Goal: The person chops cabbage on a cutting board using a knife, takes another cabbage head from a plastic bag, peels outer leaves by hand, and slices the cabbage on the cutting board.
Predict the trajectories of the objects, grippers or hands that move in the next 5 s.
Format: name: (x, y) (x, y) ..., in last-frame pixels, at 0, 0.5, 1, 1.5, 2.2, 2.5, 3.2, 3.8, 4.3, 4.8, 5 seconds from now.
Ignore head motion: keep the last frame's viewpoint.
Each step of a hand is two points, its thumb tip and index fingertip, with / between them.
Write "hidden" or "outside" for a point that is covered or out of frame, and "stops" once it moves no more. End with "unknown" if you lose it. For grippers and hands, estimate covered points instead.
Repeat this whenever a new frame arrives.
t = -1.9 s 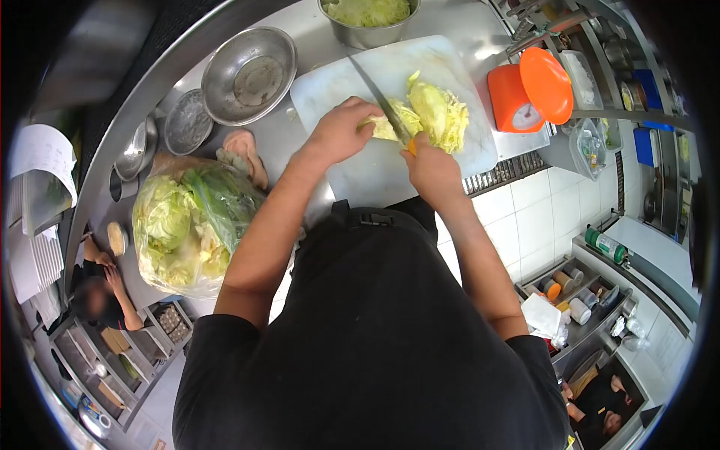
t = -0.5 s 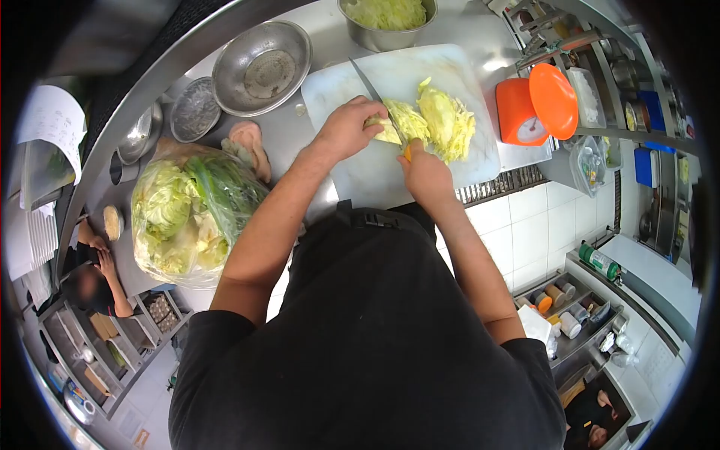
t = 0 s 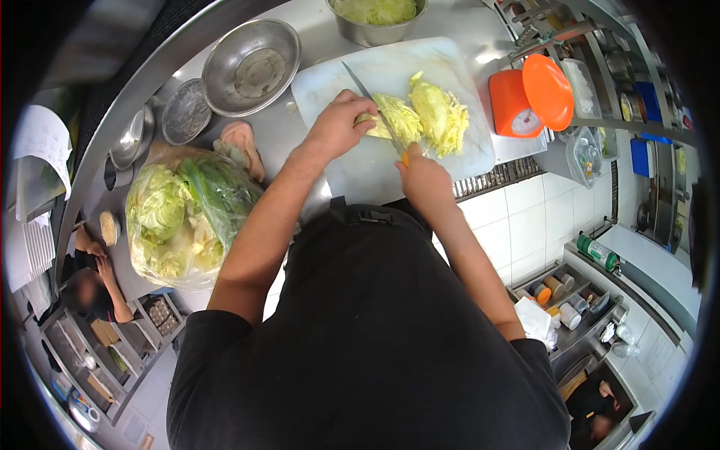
knife with orange handle: (385, 123) (395, 131) (384, 124) (392, 131) (388, 129) (376, 115) (376, 118) (375, 124) (375, 116) (377, 124) (368, 115)
left hand: (372, 125)/(373, 113) (370, 125)/(371, 114) (370, 125)/(372, 115) (364, 124)/(370, 114) (365, 125)/(365, 117) stops
right hand: (397, 166)/(414, 159) (411, 177)/(427, 171) (398, 168)/(413, 162) (411, 177)/(428, 171) (406, 173)/(422, 167) (389, 155)/(404, 148) (392, 153)/(406, 147) (394, 165)/(408, 158) (397, 153)/(414, 145) (393, 164)/(407, 155) (383, 154)/(397, 146)

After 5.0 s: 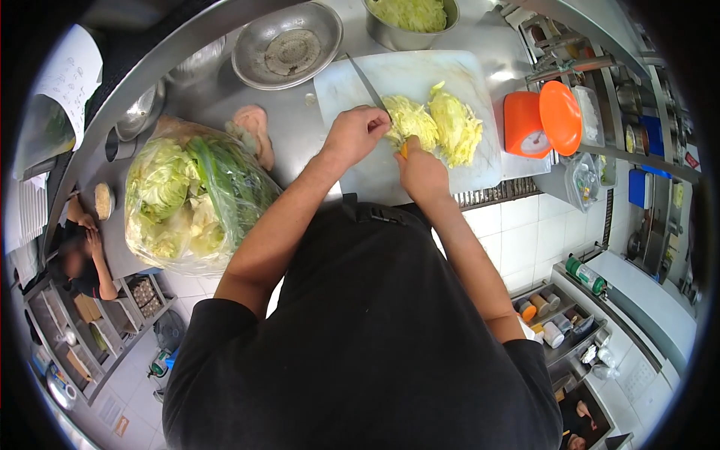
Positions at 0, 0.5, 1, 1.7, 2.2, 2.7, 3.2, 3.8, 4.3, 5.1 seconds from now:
knife with orange handle: (388, 117) (386, 111) (392, 119) (399, 133) (391, 116) (392, 123) (392, 119) (390, 115) (387, 115) (389, 120)
right hand: (398, 157)/(412, 151) (400, 155)/(403, 142) (406, 159)/(417, 154) (419, 183)/(435, 177) (405, 160)/(420, 152) (408, 168)/(424, 161) (411, 162)/(428, 154) (403, 157)/(419, 150) (399, 160)/(415, 154) (401, 163)/(419, 155)

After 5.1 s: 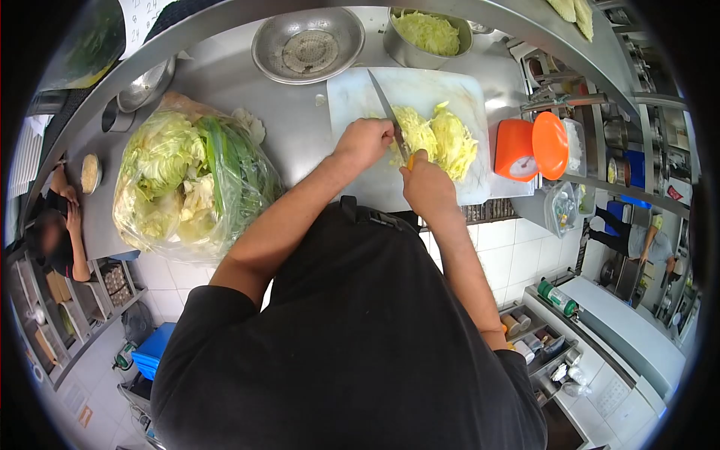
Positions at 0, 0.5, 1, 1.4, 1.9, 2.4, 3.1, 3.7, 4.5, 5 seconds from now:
knife with orange handle: (397, 130) (396, 130) (394, 123) (389, 130) (389, 124) (384, 129) (381, 125) (379, 127) (382, 131) (442, 165)
small cabbage wedge: (394, 145) (393, 146) (388, 137) (381, 133) (382, 133) (379, 137) (375, 139) (375, 142) (378, 141) hidden
bunch of shredded cabbage: (415, 134) (415, 134) (415, 134) (415, 134) (415, 134) (415, 134) (415, 134) (415, 134) (415, 134) (425, 144)
left hand: (388, 138)/(387, 135) (386, 139)/(387, 138) (378, 141)/(381, 135) (375, 137)/(376, 123) (374, 135)/(374, 120) (372, 128)/(373, 121) (367, 132)/(371, 124) (366, 137)/(369, 136) (372, 141)/(370, 141) (424, 157)/(412, 114)
right hand: (403, 171)/(420, 166) (402, 173)/(418, 167) (402, 167)/(417, 162) (398, 173)/(414, 168) (398, 165)/(413, 160) (390, 169)/(405, 166) (387, 162)/(404, 159) (386, 168)/(402, 163) (387, 170)/(402, 165) (443, 206)/(456, 204)

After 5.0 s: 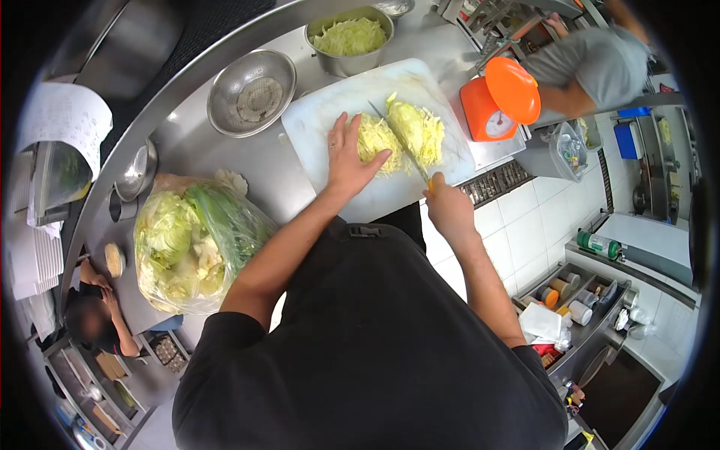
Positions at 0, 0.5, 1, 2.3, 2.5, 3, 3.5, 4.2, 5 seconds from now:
knife with orange handle: (409, 154) (404, 183) (400, 94) (456, 184) (450, 182) (420, 170) (409, 166) (388, 154) (383, 148)
large cabbage wedge: (409, 125) (409, 125) (409, 125) (412, 135) (399, 133) (372, 155) stops
bunch of shredded cabbage: (379, 142) (387, 138) (370, 48) hidden hidden hidden hidden hidden hidden
left hand: (387, 153)/(360, 118) (394, 133)/(387, 120) (379, 37)/(369, 24) (399, 133)/(424, 121) (387, 137)/(409, 123) (365, 174)/(374, 151) (374, 164)/(372, 147) stops
right hand: (426, 193)/(438, 187) (402, 206)/(414, 205) (400, 124)/(412, 127) (452, 217)/(463, 223) (447, 216)/(459, 221) (426, 206)/(438, 203) (420, 204)/(433, 200) (402, 191)/(412, 187) (400, 182)/(408, 178)

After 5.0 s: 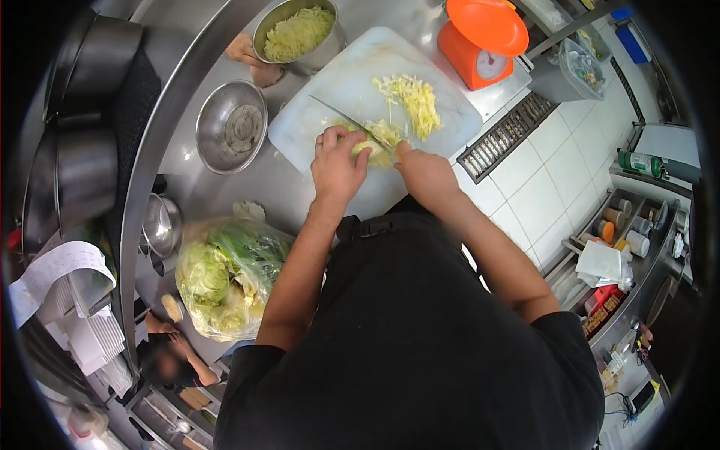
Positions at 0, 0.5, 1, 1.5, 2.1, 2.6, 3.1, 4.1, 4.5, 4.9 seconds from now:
knife with orange handle: (370, 135) (366, 134) (372, 142) (376, 144) (377, 147) (365, 136) (355, 135) (354, 135) (365, 140) (360, 142)
large cabbage wedge: (366, 146) (361, 146) (359, 145) (360, 146) (358, 146) (353, 145) (350, 146) (345, 146) (342, 144) (338, 146)
left hand: (367, 151)/(361, 139) (366, 152)/(359, 139) (359, 154)/(358, 139) (361, 152)/(358, 138) (358, 151)/(356, 137) (357, 151)/(349, 136) (355, 151)/(349, 138) (350, 148)/(346, 137) stops
right hand: (400, 164)/(407, 157) (393, 167)/(401, 160) (402, 179)/(410, 173) (408, 180)/(419, 173) (409, 183)/(418, 176) (397, 172)/(407, 163) (383, 165)/(390, 157) (387, 162)/(394, 153) (408, 174)/(416, 164) (393, 173)/(400, 164)

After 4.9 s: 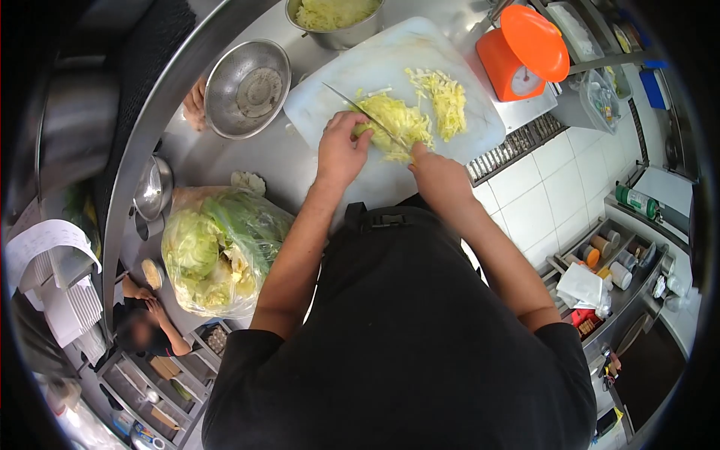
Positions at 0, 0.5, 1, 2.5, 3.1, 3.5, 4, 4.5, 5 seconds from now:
knife with orange handle: (385, 130) (393, 136) (377, 130) (395, 146) (374, 127) (400, 125) (389, 134) (387, 129) (385, 128)
large cabbage wedge: (367, 132) (367, 132) (367, 133) (363, 132) (365, 133) (376, 136) (374, 141) (379, 139) (381, 138)
left hand: (370, 133)/(366, 121) (369, 132)/(364, 125) (366, 133)/(365, 124) (363, 132)/(360, 126) (364, 136)/(363, 126) (374, 134)/(375, 123) (365, 149)/(369, 133) (373, 148)/(375, 134) (374, 146)/(377, 132)
right hand: (413, 169)/(422, 161) (430, 178)/(439, 170) (409, 167)/(416, 159) (427, 187)/(439, 180) (402, 164)/(412, 154) (422, 158)/(436, 148) (414, 174)/(429, 165) (412, 164)/(425, 154) (413, 163)/(424, 154)

